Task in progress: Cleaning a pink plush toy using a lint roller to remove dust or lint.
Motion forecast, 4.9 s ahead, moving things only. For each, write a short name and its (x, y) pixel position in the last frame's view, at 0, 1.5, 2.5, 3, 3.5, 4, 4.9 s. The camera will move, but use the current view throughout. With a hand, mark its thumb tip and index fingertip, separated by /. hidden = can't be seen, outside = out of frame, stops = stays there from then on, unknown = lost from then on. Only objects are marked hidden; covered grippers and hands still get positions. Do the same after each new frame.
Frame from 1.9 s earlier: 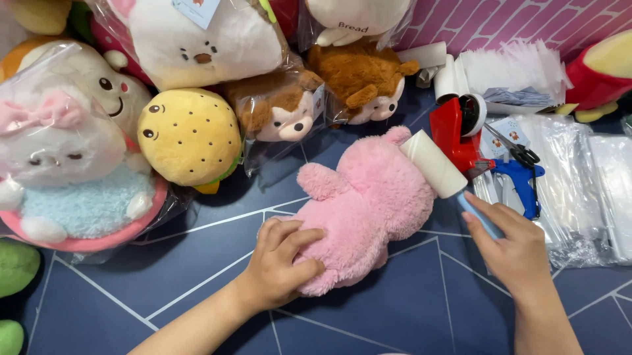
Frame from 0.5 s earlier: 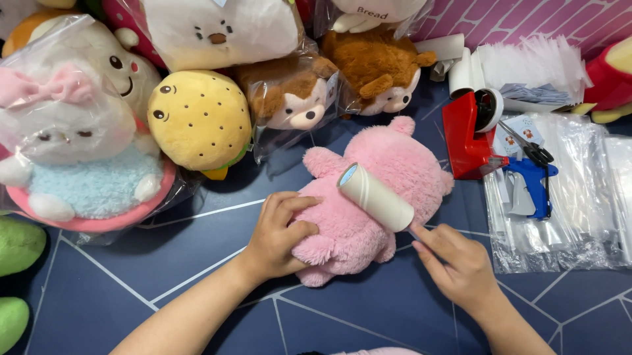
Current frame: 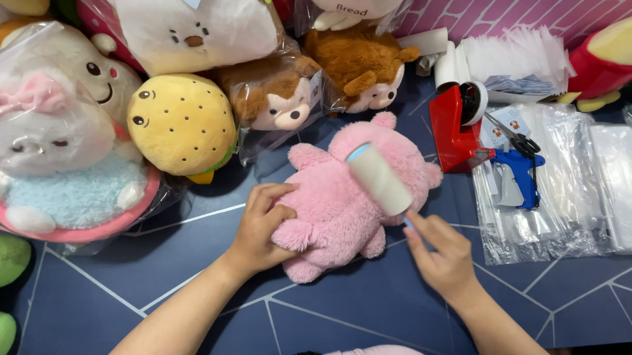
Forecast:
pink plush toy: (351, 199) (345, 190) (347, 190) (343, 188) (345, 191) stops
lint roller with blue handle: (382, 183) (416, 160) (374, 186) (424, 156) (419, 161) (402, 179) (357, 192)
left hand: (311, 239)/(293, 219) (306, 220)/(278, 199) (305, 216)/(277, 200) (311, 222)/(281, 206) (312, 234)/(291, 221) (303, 233)/(295, 230) (309, 240)/(297, 240)
right hand: (408, 230)/(405, 216) (430, 209)/(432, 191) (397, 230)/(397, 214) (434, 204)/(439, 185) (440, 209)/(438, 191) (440, 224)/(433, 201) (401, 235)/(387, 213)

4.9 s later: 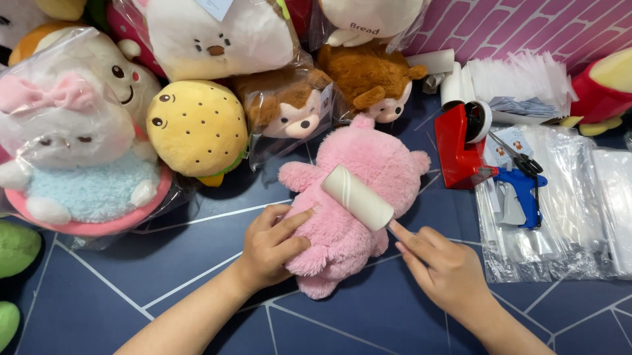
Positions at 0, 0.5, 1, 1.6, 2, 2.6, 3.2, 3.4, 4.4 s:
lint roller with blue handle: (361, 201) (418, 164) (416, 163) (356, 214) (375, 201) (349, 236) (388, 181) (356, 230) (376, 200)
left hand: (313, 246)/(301, 246) (313, 257)/(297, 242) (292, 234)/(285, 227) (314, 251)/(299, 199) (312, 262)/(304, 189) (307, 246)/(300, 181) (312, 245)/(305, 184) stops
right hand: (404, 246)/(391, 224) (435, 214)/(432, 194) (433, 209)/(432, 190) (392, 256)/(386, 237) (402, 246)/(399, 236) (387, 262)/(390, 257) (423, 224)/(434, 229) (400, 263)/(414, 269) (411, 239)/(424, 241)

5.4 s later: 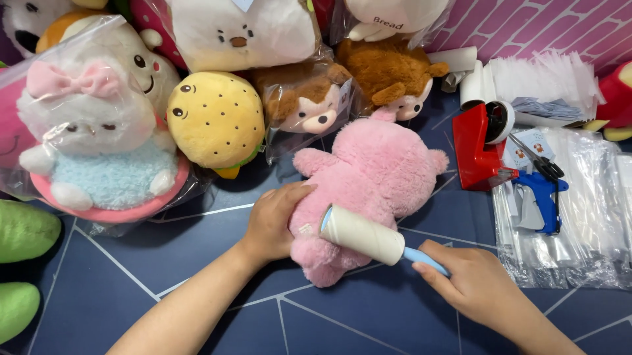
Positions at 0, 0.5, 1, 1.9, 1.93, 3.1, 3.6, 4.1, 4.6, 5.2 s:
pink plush toy: (362, 195) (365, 203) (365, 204) (369, 198) (370, 198) (362, 188) (377, 205) (365, 249) (358, 196) hidden
lint roller with blue handle: (369, 238) (395, 192) (425, 140) (444, 143) (443, 143) (378, 235) (428, 208) (419, 227) (433, 170) (385, 158)
left hand: (322, 235)/(313, 189) (331, 249)/(333, 215) (330, 250)/(334, 219) (324, 249)/(313, 183) (325, 247)/(312, 182) (330, 237)/(332, 213) (350, 301)/(364, 248) (325, 226)/(338, 203) (331, 241)/(313, 183) unknown
right hand: (418, 267)/(431, 272) (434, 233)/(444, 237) (454, 179)/(465, 190) (477, 195)/(487, 166) (472, 198)/(478, 172) (413, 271)/(416, 252) (441, 258)/(436, 246) (438, 265)/(429, 253) (456, 216)/(454, 208) (422, 209)/(423, 188)

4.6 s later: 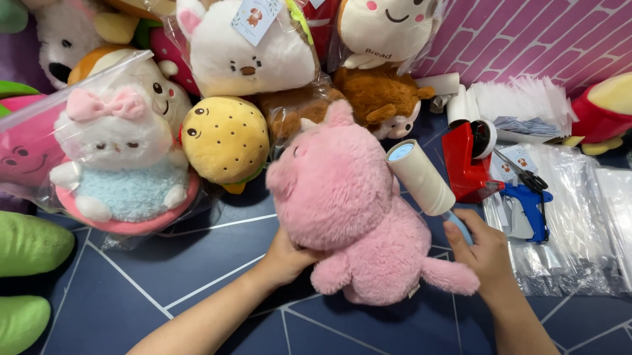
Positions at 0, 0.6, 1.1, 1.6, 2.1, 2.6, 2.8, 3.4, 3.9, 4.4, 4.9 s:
lint roller with blue handle: (425, 183) (379, 172) (377, 169) (368, 181) (365, 236) (397, 154) (373, 178) (373, 153) (324, 210) (368, 154) (312, 246)
right hand: (448, 226)/(446, 219) (415, 218)/(415, 198) (418, 217)/(415, 203) (411, 226)/(408, 206) (413, 268)/(403, 245) (425, 217)/(434, 193) (417, 234)/(416, 210) (411, 204)/(409, 177) (380, 241)/(368, 220) (406, 202)/(400, 180) (375, 267)/(359, 248)

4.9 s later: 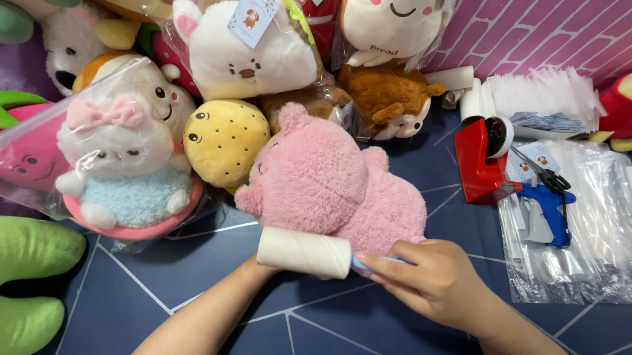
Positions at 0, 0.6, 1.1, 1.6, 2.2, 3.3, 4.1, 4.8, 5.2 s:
pink plush toy: hidden (334, 235) (335, 234) (340, 233) (345, 234) (345, 234) (347, 239) (344, 243) (353, 232)
lint roller with blue handle: (312, 254) (373, 163) (361, 174) (349, 189) (335, 211) (340, 175) (358, 163) (388, 193) (420, 174)
right hand: (378, 277)/(361, 257) (417, 207)/(410, 181) (410, 214)/(399, 188) (401, 225)/(387, 199) (393, 240)/(377, 215) (382, 217)/(367, 192) (395, 202)/(385, 182) (424, 225)/(414, 227) (447, 208)/(440, 220)

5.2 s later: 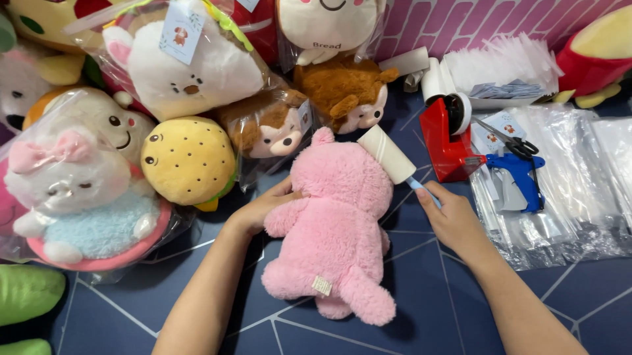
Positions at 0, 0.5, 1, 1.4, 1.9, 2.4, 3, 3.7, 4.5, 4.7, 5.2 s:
lint roller with blue handle: (391, 160) (351, 258) (343, 281) (376, 148) (378, 157) (369, 197) (377, 198) (375, 180) (393, 165) (392, 170) (347, 246)
right hand: (420, 190)/(418, 203) (396, 263)/(402, 266) (393, 282)/(403, 279) (413, 176)/(423, 181) (413, 187)/(424, 193) (409, 221)/(407, 217) (405, 216)/(401, 219) (402, 211)/(404, 216) (416, 195)/(417, 210) (413, 204)/(414, 220) (385, 262)/(395, 263)

